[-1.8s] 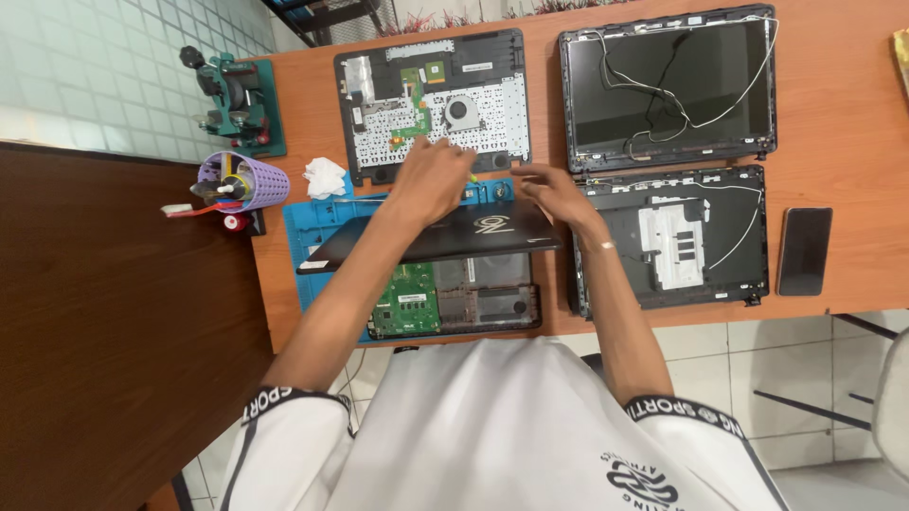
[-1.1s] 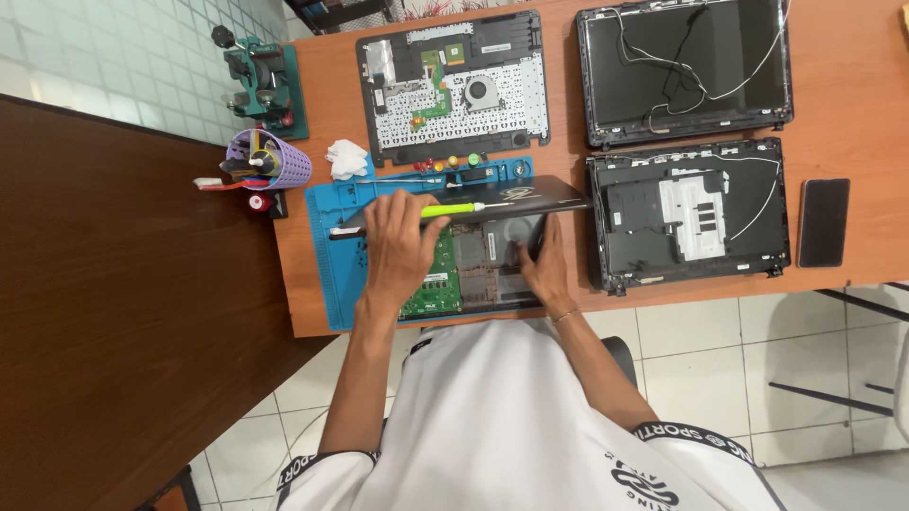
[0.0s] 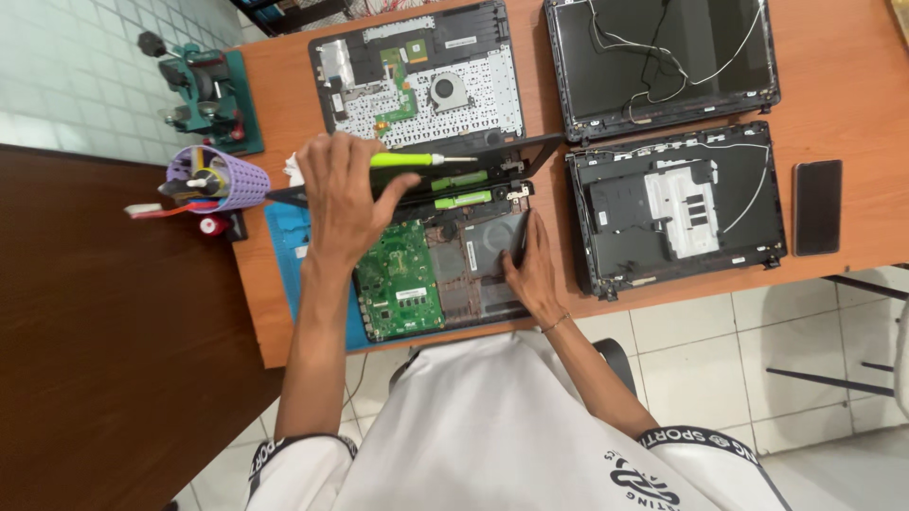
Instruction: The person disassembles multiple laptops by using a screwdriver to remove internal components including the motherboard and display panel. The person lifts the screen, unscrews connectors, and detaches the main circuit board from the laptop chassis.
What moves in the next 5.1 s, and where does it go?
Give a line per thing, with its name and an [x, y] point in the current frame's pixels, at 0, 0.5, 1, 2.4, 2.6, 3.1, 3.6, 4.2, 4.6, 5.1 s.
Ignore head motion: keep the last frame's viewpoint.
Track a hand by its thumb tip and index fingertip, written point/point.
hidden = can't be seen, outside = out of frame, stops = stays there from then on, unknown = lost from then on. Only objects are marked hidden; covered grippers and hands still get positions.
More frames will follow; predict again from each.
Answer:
lime green screwdriver: [413, 159] [463, 224] [486, 205] [500, 189] hidden hidden hidden hidden hidden hidden
left hand: [412, 178]/[380, 150] [458, 229]/[441, 221] [462, 210]/[473, 202] [491, 201]/[496, 195] [497, 203]/[502, 195] [503, 202]/[502, 197] [498, 195]/[498, 186] [500, 196]/[504, 186] stops
right hand: [505, 254]/[534, 209] [517, 209]/[533, 173] [513, 209]/[525, 176] stops

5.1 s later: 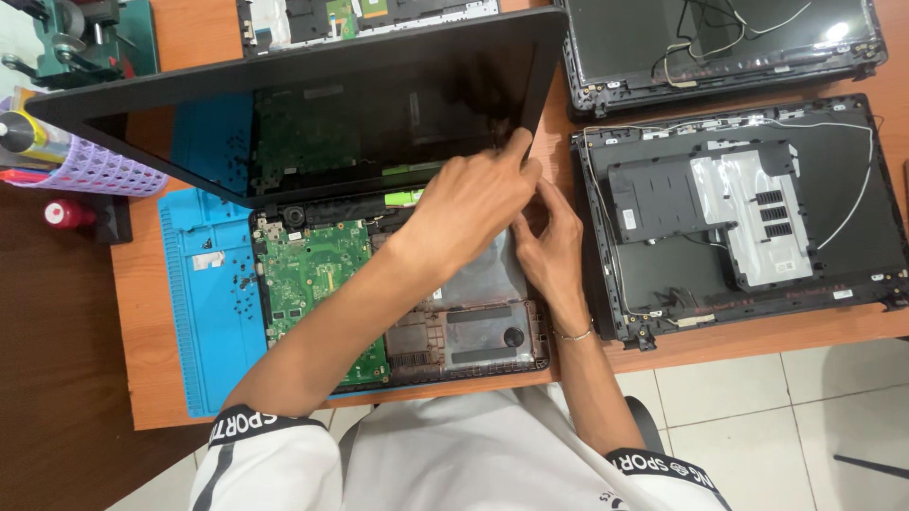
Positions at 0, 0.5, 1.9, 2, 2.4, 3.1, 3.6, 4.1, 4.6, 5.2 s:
lime green screwdriver: hidden hidden hidden hidden hidden hidden hidden hidden [323, 254] [182, 361]
left hand: [495, 195]/[502, 178] [501, 194]/[496, 174] [477, 189]/[479, 174] [478, 187]/[476, 174] [479, 185]/[478, 175] [497, 188]/[498, 171] [496, 189]/[500, 166] [470, 180]/[476, 166] [311, 266]/[312, 253] [170, 375]/[175, 359]
right hand: [511, 214]/[529, 170] [511, 211]/[531, 160] [511, 205]/[513, 185] [513, 205]/[515, 185] [512, 204]/[516, 185] [512, 202]/[517, 183] [513, 203]/[517, 185] [511, 201]/[514, 185] [449, 250]/[450, 210] [275, 346]/[256, 303]

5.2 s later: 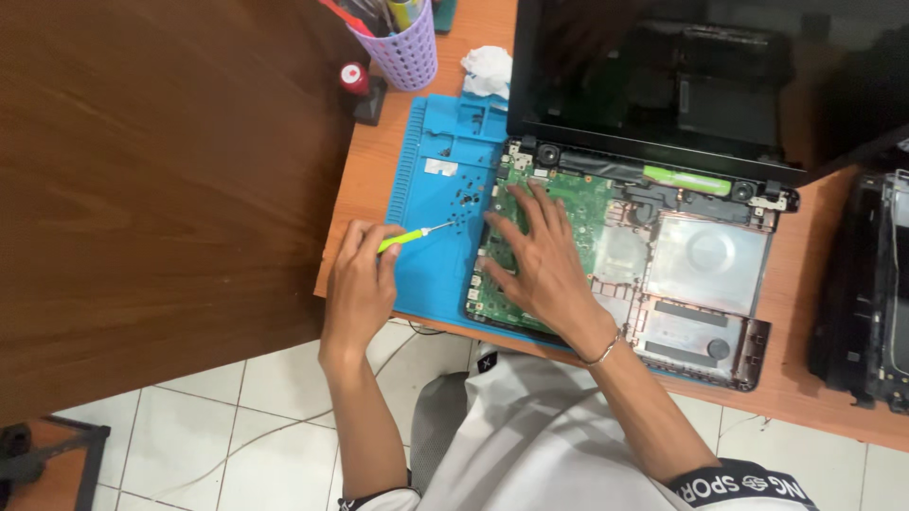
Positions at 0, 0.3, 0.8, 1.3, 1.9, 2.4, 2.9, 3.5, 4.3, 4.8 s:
lime green screwdriver: [408, 237] [410, 244] [405, 245] [434, 232] [507, 206] [553, 200] [552, 201] [546, 197] [543, 200] [494, 189]
left hand: [395, 244]/[400, 233] [397, 250]/[401, 241] [392, 249]/[396, 241] [425, 233]/[420, 238] [495, 212]/[489, 216] [547, 212]/[546, 221] [544, 213]/[546, 222] [537, 209]/[539, 218] [536, 212]/[537, 219] [490, 195]/[486, 186]
right hand: [483, 264]/[489, 216] [459, 277]/[458, 228] [463, 272]/[468, 221] [520, 246]/[535, 243] [647, 204]/[651, 195] [642, 205]/[645, 200] [638, 204]/[646, 196] [636, 204]/[639, 190] [634, 203]/[639, 196] [572, 203]/[577, 183]

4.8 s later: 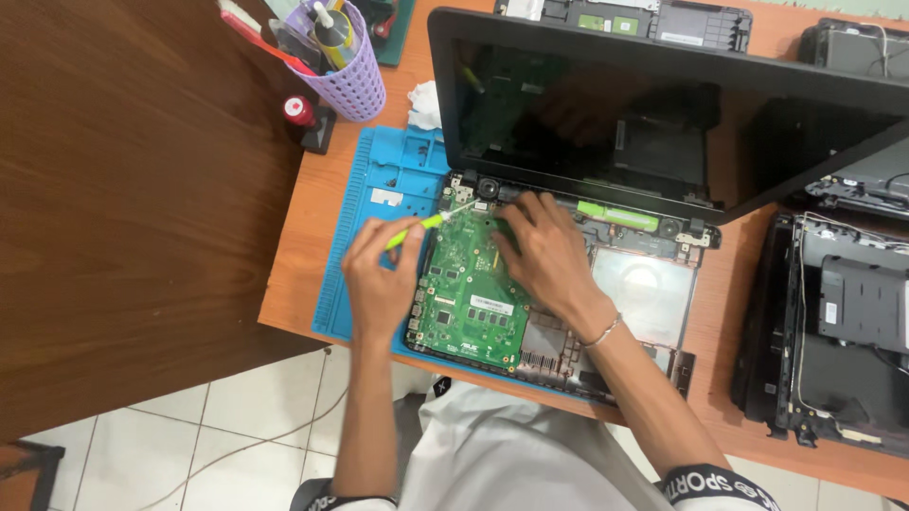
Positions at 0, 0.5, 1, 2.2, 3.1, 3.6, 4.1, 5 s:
lime green screwdriver: [423, 224] [422, 203] [438, 197] hidden hidden hidden hidden hidden
left hand: [418, 231]/[416, 221] [417, 204]/[413, 203] [430, 197]/[427, 191] [440, 190]/[445, 175] [441, 190]/[445, 180] [444, 193]/[450, 183] [456, 188]/[447, 181] [409, 203]/[399, 194]
right hand: [498, 237]/[502, 218] [478, 243]/[474, 215] [479, 244]/[474, 215] [480, 245]/[474, 215] [480, 247]/[474, 218] [481, 249]/[474, 220] [481, 248]/[476, 220] [473, 248]/[466, 219]

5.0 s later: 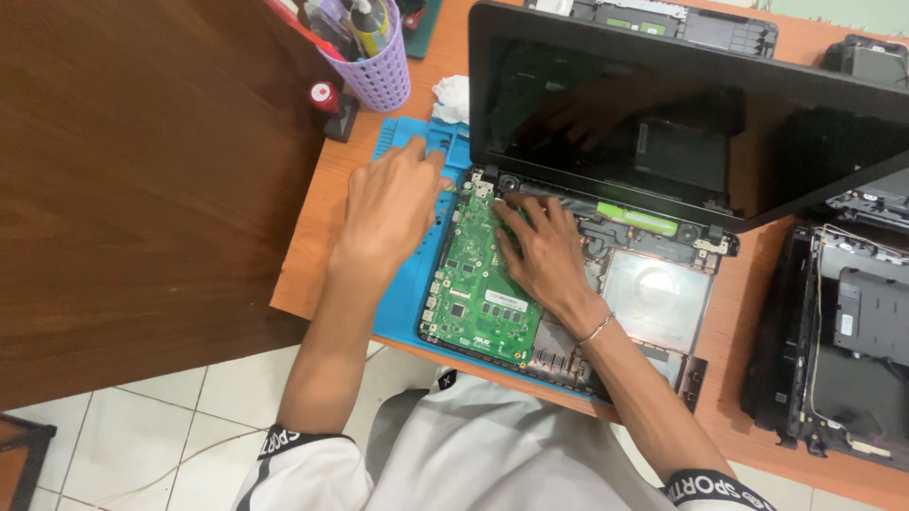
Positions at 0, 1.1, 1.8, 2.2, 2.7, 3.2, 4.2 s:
lime green screwdriver: hidden [356, 226] [425, 194] [460, 182] [471, 176] [475, 178] hidden
left hand: [442, 183]/[432, 174] [346, 229]/[343, 216] [421, 197]/[412, 189] [450, 182]/[446, 173] [449, 179]/[457, 170] [452, 177]/[463, 167] [471, 175]/[474, 174]
right hand: [500, 235]/[495, 205] [412, 251]/[403, 227] [495, 221]/[496, 193] stops

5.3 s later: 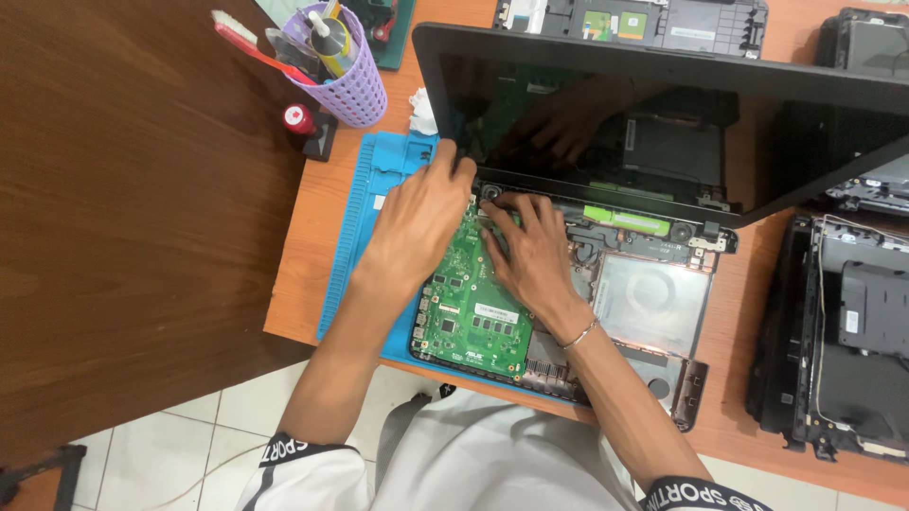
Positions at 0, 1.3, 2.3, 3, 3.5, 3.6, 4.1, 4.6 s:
lime green screwdriver: hidden hidden [401, 205] [345, 232] [339, 230] [341, 224] [418, 195] hidden
left hand: [442, 197]/[451, 178] [460, 186]/[454, 179] [389, 209]/[384, 201] [331, 238]/[330, 222] [331, 234]/[325, 226] [334, 229]/[325, 224] [416, 192]/[410, 185] [437, 189]/[430, 182]
right hand: [487, 234]/[486, 205] [487, 232]/[488, 203] [473, 235]/[468, 206] [402, 256]/[391, 227] [411, 253]/[405, 217] [422, 250]/[417, 213] [473, 234]/[471, 203] [474, 233]/[469, 203]

